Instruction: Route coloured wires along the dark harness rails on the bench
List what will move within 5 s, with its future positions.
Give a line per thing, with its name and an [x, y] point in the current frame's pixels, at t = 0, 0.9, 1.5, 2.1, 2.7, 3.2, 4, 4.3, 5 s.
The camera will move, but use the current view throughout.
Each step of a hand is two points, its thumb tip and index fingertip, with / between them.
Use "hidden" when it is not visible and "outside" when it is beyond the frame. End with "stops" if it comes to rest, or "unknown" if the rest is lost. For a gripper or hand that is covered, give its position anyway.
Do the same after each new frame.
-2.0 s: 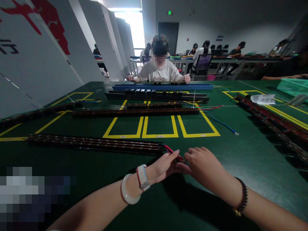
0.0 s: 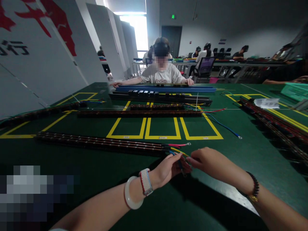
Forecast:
long dark harness rail with coloured wires: [105, 143] [105, 144] [101, 143] [102, 143] [101, 143] [101, 145] [102, 144] [109, 138] [149, 119]
left hand: [181, 156]/[186, 159] [188, 161]/[192, 161] [180, 155]/[184, 162] [179, 156]/[180, 172] [182, 161]/[181, 178] [173, 153]/[179, 146] [186, 176]/[186, 187] [190, 173]/[184, 188] [189, 173]/[184, 187]
right hand: [188, 159]/[197, 167] [156, 136]/[156, 140] [189, 136]/[191, 141] [182, 144]/[189, 150] [188, 149]/[188, 146] [152, 163]/[154, 154] [153, 152]/[162, 146] [169, 137]/[176, 133] [200, 120]/[203, 116]

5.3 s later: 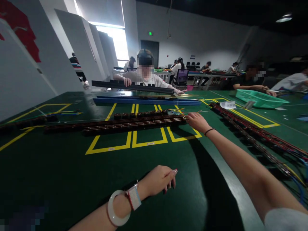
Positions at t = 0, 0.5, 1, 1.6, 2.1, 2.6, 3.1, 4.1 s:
short dark harness rail with coloured wires: hidden [243, 129] [235, 124] [218, 114] [121, 145] [103, 157] [102, 159] [107, 156]
left hand: [178, 170]/[175, 186] [179, 171]/[176, 185] [179, 172]/[176, 185] [178, 173]/[176, 185] [178, 184]/[175, 192] [177, 187]/[186, 175] [178, 171]/[175, 185] [158, 148]/[166, 150]

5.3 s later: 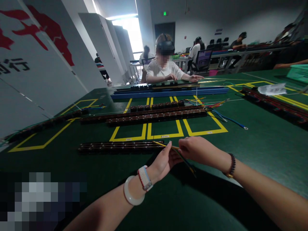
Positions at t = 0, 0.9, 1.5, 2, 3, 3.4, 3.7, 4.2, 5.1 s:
left hand: [171, 142]/[180, 150] [173, 144]/[181, 150] [174, 144]/[183, 149] [175, 147]/[181, 154] [175, 147]/[181, 151] [175, 148]/[179, 156] [172, 154]/[169, 165] [162, 156]/[159, 161] [180, 155]/[180, 154]
right hand: [182, 149]/[184, 151] [179, 141]/[184, 142] [190, 155]/[191, 156] [179, 135]/[178, 135] [178, 142]/[177, 141] [175, 145]/[175, 144] [175, 145]/[174, 144] [175, 145]/[175, 144] [177, 142]/[176, 144]

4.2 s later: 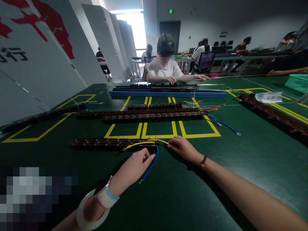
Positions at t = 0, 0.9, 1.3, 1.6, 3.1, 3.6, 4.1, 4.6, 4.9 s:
left hand: [154, 157]/[150, 161] [171, 157]/[172, 155] [160, 156]/[161, 155] [161, 161]/[163, 163] [166, 148]/[169, 151] [168, 148]/[172, 150] [165, 147]/[169, 154] [165, 147]/[169, 154] [166, 148]/[170, 151]
right hand: [168, 146]/[168, 145] [170, 143]/[170, 145] [167, 151]/[169, 152] [166, 153]/[170, 155] [170, 154]/[170, 153] [175, 156]/[176, 157] [176, 138]/[174, 137] [174, 142]/[171, 138] [171, 155]/[182, 158]

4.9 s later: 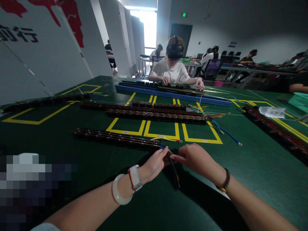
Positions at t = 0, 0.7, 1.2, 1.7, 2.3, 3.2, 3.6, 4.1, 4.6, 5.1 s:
short dark harness rail with coloured wires: [118, 139] [118, 139] [118, 139] [118, 138] [121, 139] [123, 140] [124, 140] stops
left hand: [168, 148]/[172, 153] [169, 147]/[175, 152] [169, 149]/[175, 156] [171, 154]/[176, 149] [168, 151]/[173, 156] [158, 153]/[151, 160] [148, 149]/[146, 142] [171, 153]/[173, 148] [159, 161]/[154, 161] [172, 152]/[172, 158]
right hand: [173, 156]/[183, 161] [181, 159]/[185, 164] [172, 135]/[171, 134] [140, 139]/[140, 137] [176, 142]/[173, 138] [176, 143]/[171, 141] [175, 143]/[171, 141] [175, 145]/[171, 143] [171, 150]/[169, 153] [169, 153]/[170, 158]

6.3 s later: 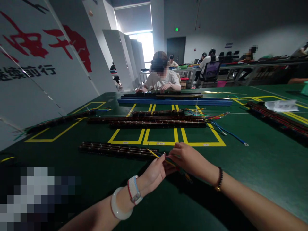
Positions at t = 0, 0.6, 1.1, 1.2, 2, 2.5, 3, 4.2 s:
left hand: [166, 155]/[172, 158] [166, 153]/[178, 156] [166, 154]/[174, 157] [166, 154]/[173, 157] [166, 154]/[175, 157] [167, 156]/[174, 154] [167, 157]/[172, 158] [166, 156]/[173, 157]
right hand: [170, 157]/[172, 158] [167, 166]/[166, 170] [170, 166]/[167, 169] [170, 166]/[167, 170] [169, 169]/[169, 169] [175, 165]/[166, 161] [174, 169]/[168, 167] [177, 168]/[170, 164]

